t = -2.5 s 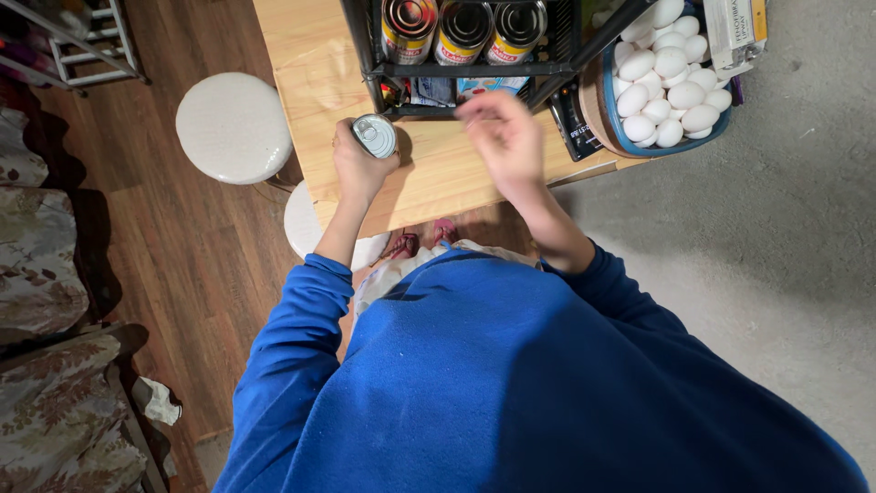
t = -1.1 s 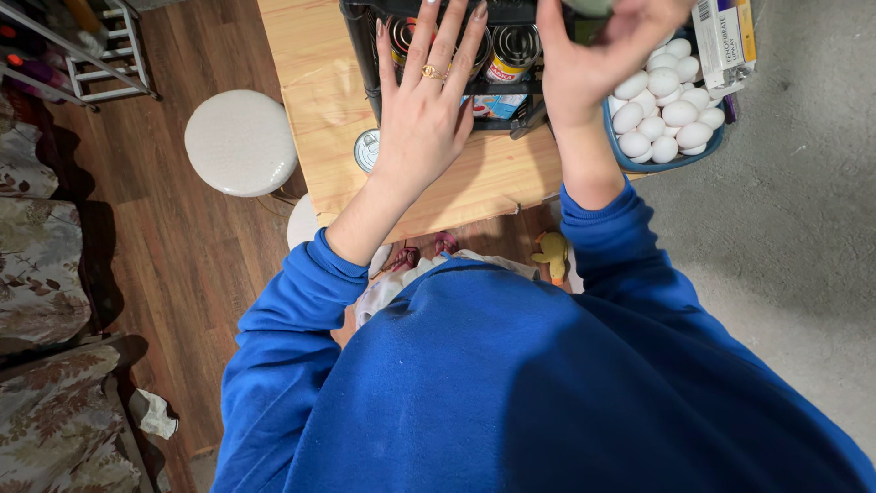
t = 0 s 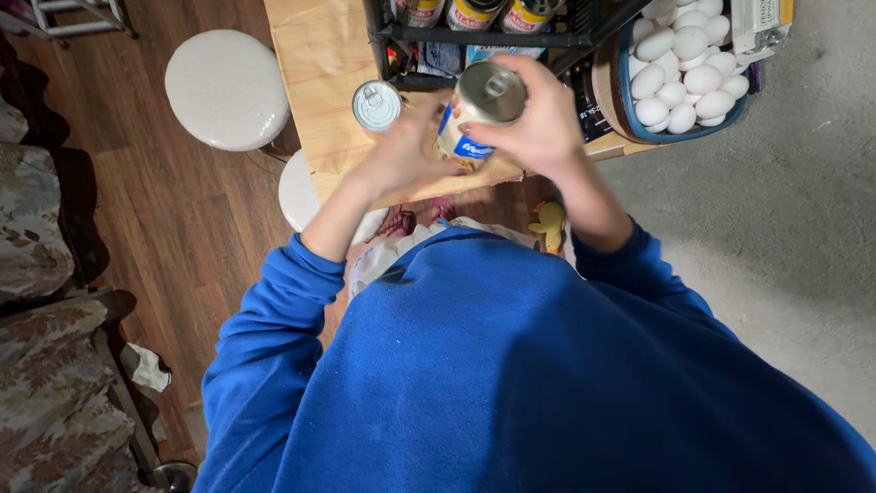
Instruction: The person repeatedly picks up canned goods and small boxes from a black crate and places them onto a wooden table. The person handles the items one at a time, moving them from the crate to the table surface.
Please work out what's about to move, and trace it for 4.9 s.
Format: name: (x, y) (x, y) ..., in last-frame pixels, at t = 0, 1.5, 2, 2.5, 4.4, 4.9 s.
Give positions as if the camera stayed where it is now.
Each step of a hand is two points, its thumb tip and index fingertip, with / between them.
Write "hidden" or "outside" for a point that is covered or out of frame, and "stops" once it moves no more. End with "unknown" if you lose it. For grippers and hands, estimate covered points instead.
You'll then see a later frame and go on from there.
blue and cream can with greenish lid: (479, 112) hidden hidden (408, 117) stops
left hand: (456, 167)/(442, 95) (455, 27)/outside (458, 9)/outside (457, 12)/outside (434, 49)/outside (436, 51)/outside
right hand: (472, 129)/(498, 60) outside unknown

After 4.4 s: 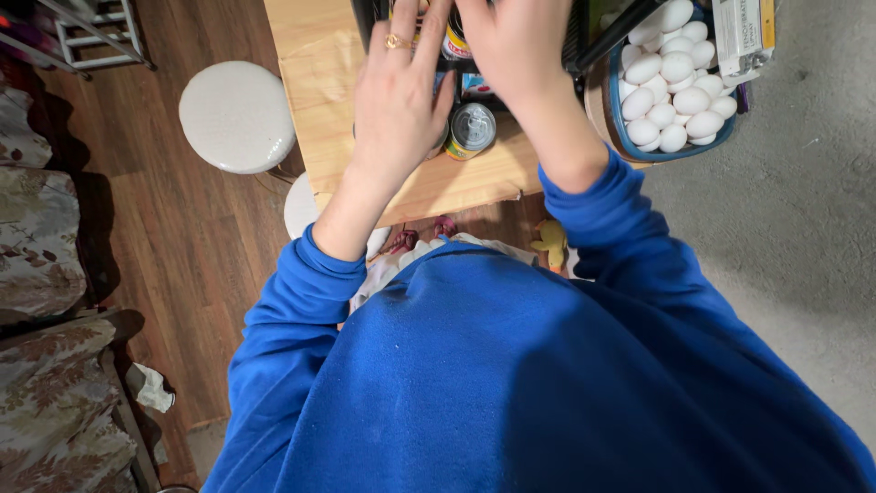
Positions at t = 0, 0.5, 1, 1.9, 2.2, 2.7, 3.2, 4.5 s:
green and yellow can: hidden hidden (554, 23) (411, 161) (408, 178) (412, 177) (410, 175) hidden
left hand: (444, 79)/outside (445, 81)/outside (430, 68)/(401, 12) (434, 169)/(399, 136) (426, 196)/(393, 156) (423, 196)/(391, 143) (422, 197)/(391, 146) (463, 129)/(444, 58)

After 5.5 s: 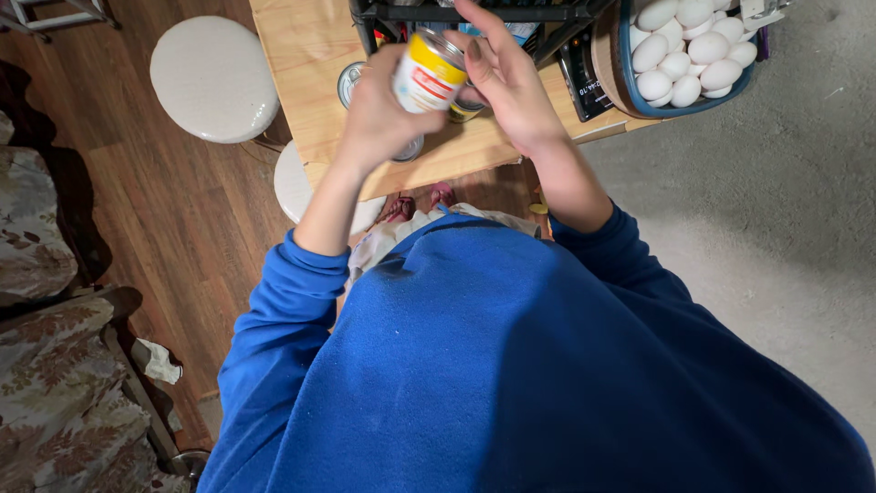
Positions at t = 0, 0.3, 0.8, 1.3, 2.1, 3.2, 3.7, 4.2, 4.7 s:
yellow and white Alaska milk can: (430, 74) (367, 71) (352, 74) (337, 61) stops
yellow and white Alaska milk can: hidden hidden hidden outside (470, 28) (430, 63) (414, 60) (418, 71) (418, 71)
left hand: (441, 114)/(414, 53) (397, 100)/(352, 59) (377, 99)/(332, 59) (412, 92)/(363, 24) (483, 84)/(442, 8) (423, 86)/(405, 26) (421, 86)/(408, 35) (429, 83)/(417, 33) (430, 79)/(419, 31)
right hand: (475, 53)/(465, 12) (462, 68)/(458, 39) (465, 70)/(463, 41) outside (477, 27)/outside (425, 95)/(437, 31) (427, 77)/(434, 25) unknown

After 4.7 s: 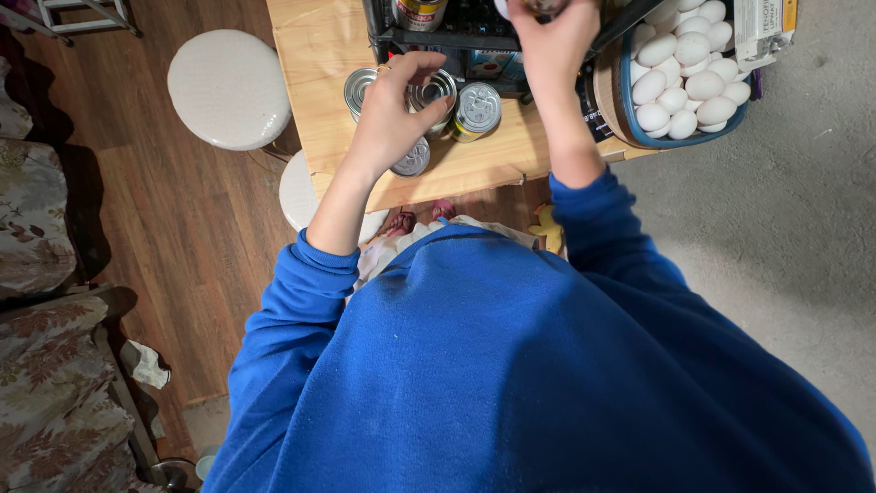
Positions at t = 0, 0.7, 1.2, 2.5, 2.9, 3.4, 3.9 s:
yellow and white Alaska milk can: (534, 7) (534, 95) (523, 103) (484, 101) stops
yellow and white Alaska milk can: (419, 12) hidden hidden (435, 18) (453, 15) (451, 70) (420, 69)
left hand: (447, 104)/(440, 60) (490, 120)/(465, 69) (468, 106)/(460, 68) (432, 88)/(423, 54) (426, 89)/(414, 51) (453, 106)/(435, 59) (434, 96)/(421, 64)
right hand: outside (535, 67)/(502, 64) (497, 110)/(525, 63) (410, 11)/(443, 4) (425, 12)/outside (472, 61)/(493, 46) (496, 59)/(495, 43)

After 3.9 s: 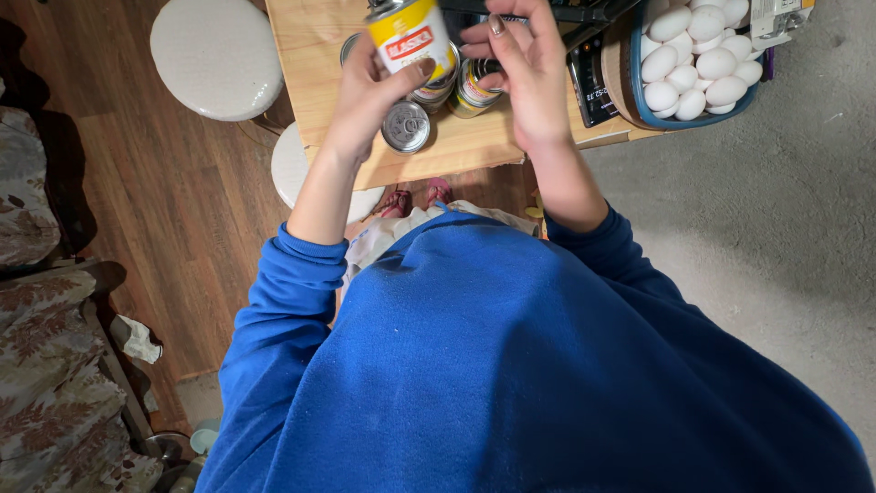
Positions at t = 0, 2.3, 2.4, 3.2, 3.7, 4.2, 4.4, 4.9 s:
yellow and white Alaska milk can: (411, 40) hidden hidden (387, 119) stops
red and yellow Alaska Evaporada can: hidden hidden outside (458, 76) (354, 116) (345, 131) stops
left hand: (427, 70)/(414, 35) (449, 81)/(419, 4) (450, 79)/(421, 3) (414, 79)/(434, 72) (376, 119)/(343, 81) (370, 150)/(325, 113) (371, 150)/(332, 113) (367, 148)/(317, 106)

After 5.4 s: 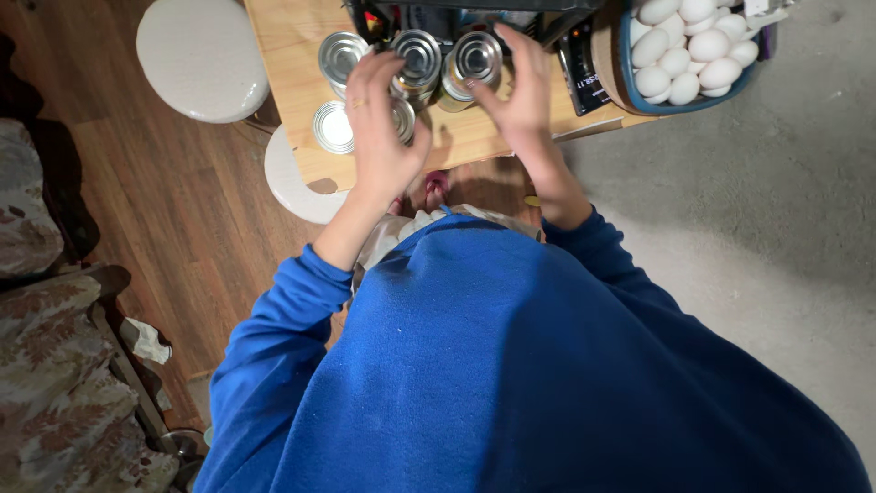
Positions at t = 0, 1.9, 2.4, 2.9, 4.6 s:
yellow and white Alaska milk can: (344, 59) hidden hidden hidden (327, 30)
yellow and white Alaska milk can: (415, 60) (352, 22) outside outside hidden
left hand: (413, 119)/(394, 62) (368, 33)/outside (368, 17)/outside (411, 8)/outside (332, 35)/outside

